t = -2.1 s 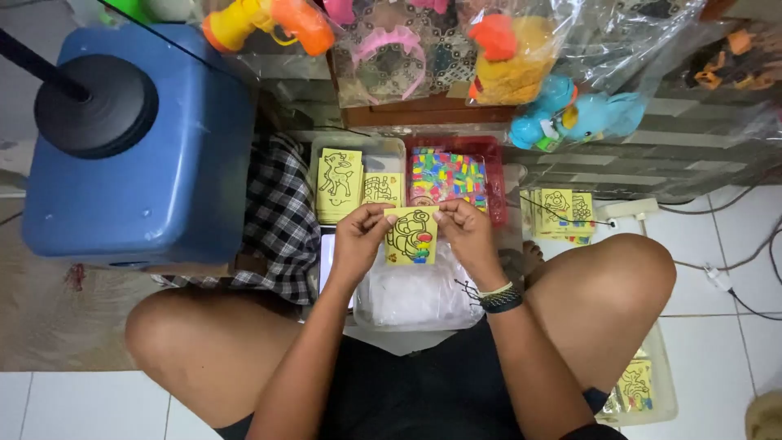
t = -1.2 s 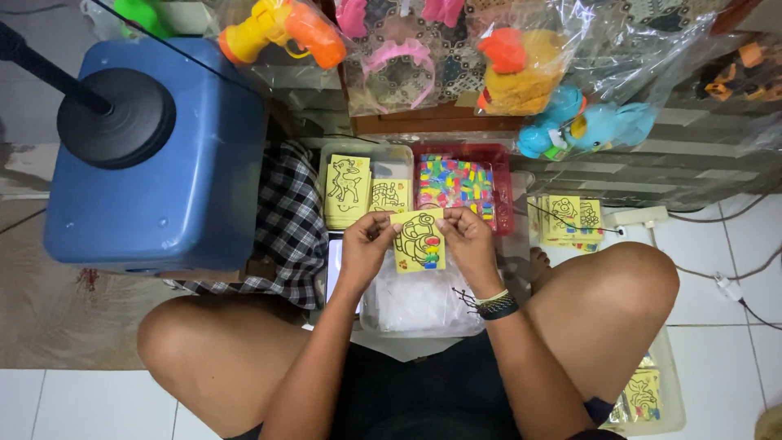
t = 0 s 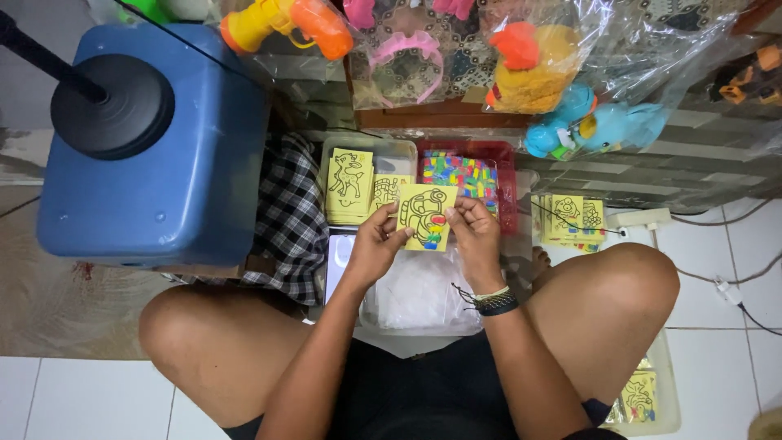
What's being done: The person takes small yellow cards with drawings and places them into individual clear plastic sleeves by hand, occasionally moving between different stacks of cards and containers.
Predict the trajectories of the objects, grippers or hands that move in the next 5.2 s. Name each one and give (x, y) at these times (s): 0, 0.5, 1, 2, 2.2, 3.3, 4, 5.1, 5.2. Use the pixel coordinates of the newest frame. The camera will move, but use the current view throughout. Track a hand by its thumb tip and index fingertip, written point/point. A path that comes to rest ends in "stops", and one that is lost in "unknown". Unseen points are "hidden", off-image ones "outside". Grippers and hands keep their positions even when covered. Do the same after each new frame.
sleeved yellow card with cartoon drawing and color packets: (425, 218) (431, 215) (701, 230) (527, 346) (525, 343) (525, 342) hidden hidden hidden
left hand: (409, 233)/(403, 206) (413, 236)/(410, 210) (395, 225)/(399, 208) (416, 244)/(417, 236) (412, 245)/(412, 236) (411, 242)/(412, 234) (386, 234)/(387, 219) (386, 264)/(390, 247) (388, 263)/(394, 244)
right hand: (448, 209)/(451, 201) (456, 206)/(455, 206) (744, 252)/(755, 253) (553, 357)/(548, 354) (548, 350)/(548, 351) (500, 342)/(499, 339) (680, 300)/(692, 297) (409, 263)/(408, 255) (406, 258)/(405, 254)

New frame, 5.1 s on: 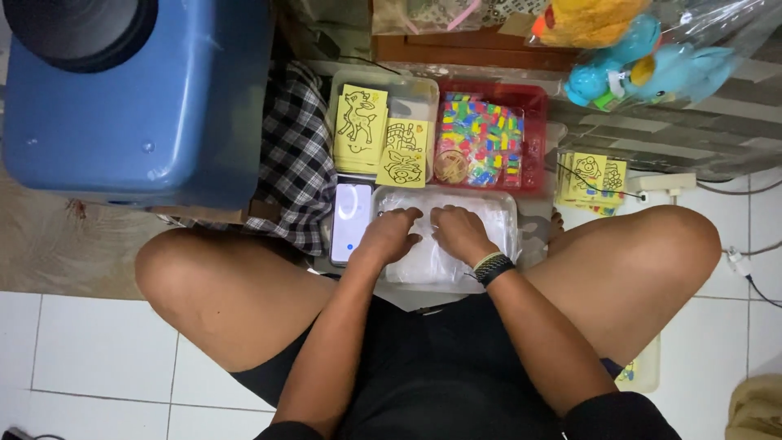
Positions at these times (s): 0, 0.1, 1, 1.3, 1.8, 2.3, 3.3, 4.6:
clear plastic sleeve: (423, 232) (424, 231) (450, 203) (449, 186) (433, 210) (432, 213) (424, 212) (340, 155)
left hand: (413, 237)/(418, 218) (416, 236)/(422, 215) (421, 202)/(418, 191) (416, 207)/(411, 191) (425, 221)/(426, 202) (421, 218)/(424, 205) (411, 209)/(412, 196) (358, 168)/(352, 157)
right hand: (437, 234)/(435, 225) (434, 230)/(433, 224) (474, 173)/(477, 160) (495, 163)/(520, 131) (444, 200)/(451, 159) (440, 196)/(444, 165) (436, 199)/(432, 182) (428, 178)/(420, 181)

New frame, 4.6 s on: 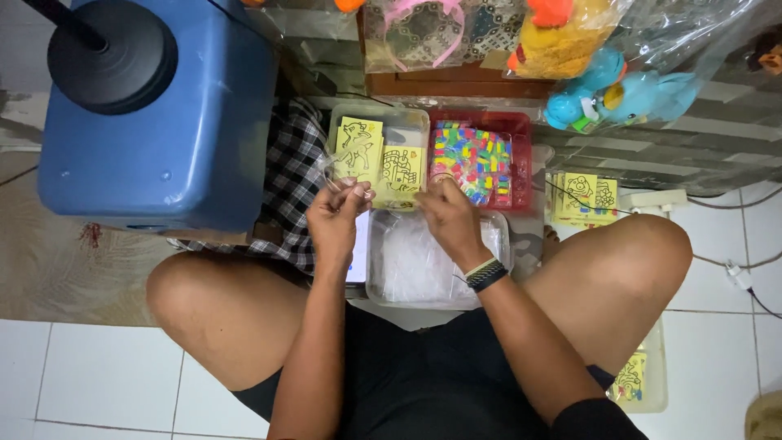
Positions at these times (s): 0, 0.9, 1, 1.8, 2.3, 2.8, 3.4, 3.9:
clear plastic sleeve: (341, 178) (432, 225) (433, 226) (435, 229) (431, 224) stops
yellow card with fish drawing: (398, 196) (470, 181) (469, 182) (446, 217) (430, 228) stops
left hand: (358, 190)/(352, 181) (428, 238)/(431, 226) (430, 241)/(433, 228) (432, 245)/(431, 235) stops
right hand: (423, 200)/(415, 203) (501, 168)/(507, 161) (499, 167)/(503, 160) (453, 193)/(447, 180) (457, 192)/(451, 180) (447, 212)/(442, 205) (442, 212)/(437, 203) (447, 212)/(446, 209)

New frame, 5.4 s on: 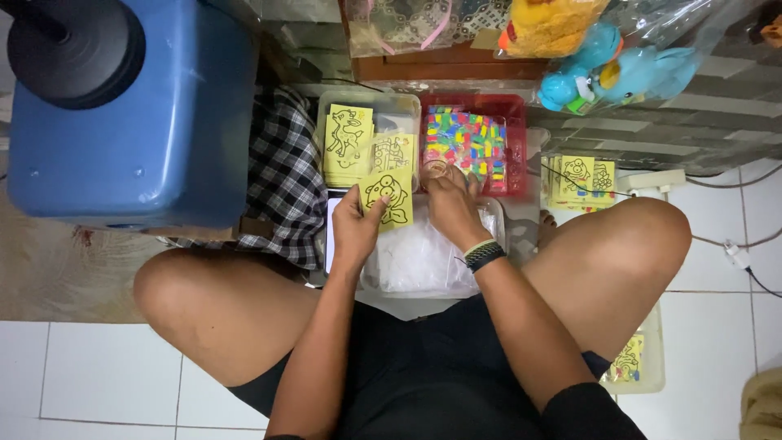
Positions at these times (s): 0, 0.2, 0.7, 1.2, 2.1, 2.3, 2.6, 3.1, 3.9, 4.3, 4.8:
clear plastic sleeve: (387, 186) (390, 186) (391, 187) (394, 191) (393, 189) (401, 197) (425, 213) (428, 216) (421, 211) (417, 213) (395, 188)
yellow card with fish drawing: (386, 199) (389, 200) (389, 201) (392, 205) (393, 203) (402, 208) (422, 221) (426, 225) (418, 220) (416, 219) (394, 203)
strip of multicolored sand packets: hidden hidden hidden (479, 172) (503, 145) (504, 149) (470, 179) (451, 192) (429, 209) (425, 220) (408, 213)
left hand: (386, 200)/(381, 194) (390, 203)/(382, 195) (390, 201)/(383, 193) (393, 206)/(386, 201) (393, 203)/(387, 200) (400, 209)/(393, 202) (419, 225)/(411, 213) (423, 230)/(423, 214) (425, 222)/(421, 212) (420, 221)/(418, 200) (391, 202)/(383, 191)
right hand: (431, 198)/(430, 190) (433, 195)/(431, 193) (430, 180)/(429, 181) (462, 192)/(478, 165) (508, 143)/(503, 137) (514, 152)/(510, 144) (480, 181)/(474, 171) (453, 192)/(447, 188) (436, 186)/(438, 169) (429, 204)/(427, 198) (436, 191)/(435, 186)

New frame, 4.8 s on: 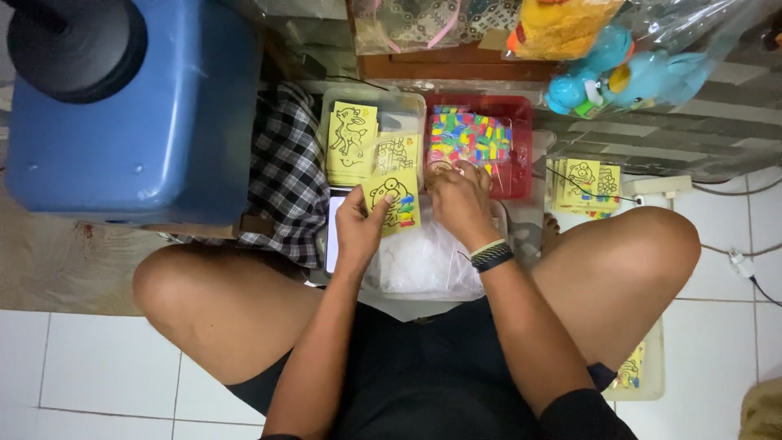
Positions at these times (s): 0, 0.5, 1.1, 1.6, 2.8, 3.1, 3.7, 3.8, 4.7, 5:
clear plastic sleeve: (393, 187) (393, 192) (394, 193) (395, 194) (396, 193) (396, 194) (396, 195) (397, 195) (418, 211) (421, 209)
yellow card with fish drawing: (392, 202) (392, 205) (393, 207) (394, 208) (395, 207) (396, 207) (395, 208) (396, 208) (417, 219) (419, 219)
strip of multicolored sand packets: (406, 211) (406, 214) (406, 215) (408, 217) (408, 218) (407, 218) (407, 218) (408, 218) (420, 229) (423, 229)
left hand: (389, 201)/(381, 190) (391, 200)/(384, 192) (392, 203)/(387, 196) (392, 204)/(387, 201) (395, 204)/(389, 198) (395, 205)/(389, 197) (394, 205)/(389, 198) (394, 206)/(389, 199) (414, 222)/(413, 204) (414, 222)/(414, 205)
right hand: (434, 190)/(434, 185) (437, 195)/(433, 194) (430, 193)/(429, 188) (430, 193)/(431, 188) (432, 196)/(432, 192) (431, 196)/(431, 192) (433, 187)/(439, 186) (440, 184)/(440, 181) (434, 178)/(439, 178) (443, 172)/(446, 173)

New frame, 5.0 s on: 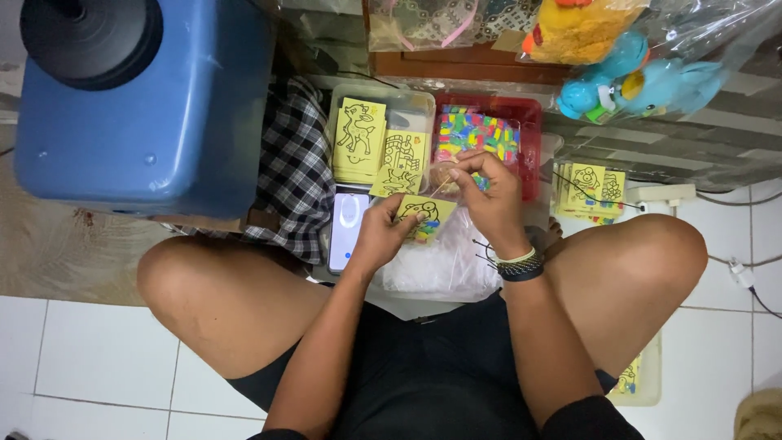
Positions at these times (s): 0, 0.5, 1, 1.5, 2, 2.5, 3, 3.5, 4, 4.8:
clear plastic sleeve: (426, 209) (425, 211) (420, 204) (418, 204) (416, 205) (413, 201) (414, 201) (413, 207) (403, 203) (399, 211)
yellow card with fish drawing: (424, 219) (423, 220) (417, 213) (415, 212) (415, 212) (413, 210) (414, 213) (411, 220) (399, 216) (399, 213)
strip of multicolored sand packets: (428, 229) (430, 233) (424, 225) (424, 221) (426, 219) (419, 213) (423, 220) (421, 228) (409, 223) (408, 220)
left hand: (419, 222)/(419, 205) (423, 219)/(420, 202) (416, 210)/(412, 197) (415, 209)/(411, 197) (415, 202)/(412, 185) (406, 197)/(410, 191) (402, 202)/(388, 167) (406, 205)/(408, 192) (393, 200)/(395, 185) (387, 195)/(386, 190)
right hand: (451, 172)/(454, 174) (436, 184)/(440, 182) (445, 166)/(474, 132) (437, 181)/(428, 175) (432, 188)/(429, 189) (428, 186)/(426, 189) (441, 180)/(439, 199) (434, 182)/(435, 200) (421, 196)/(416, 182) (422, 197)/(423, 194)

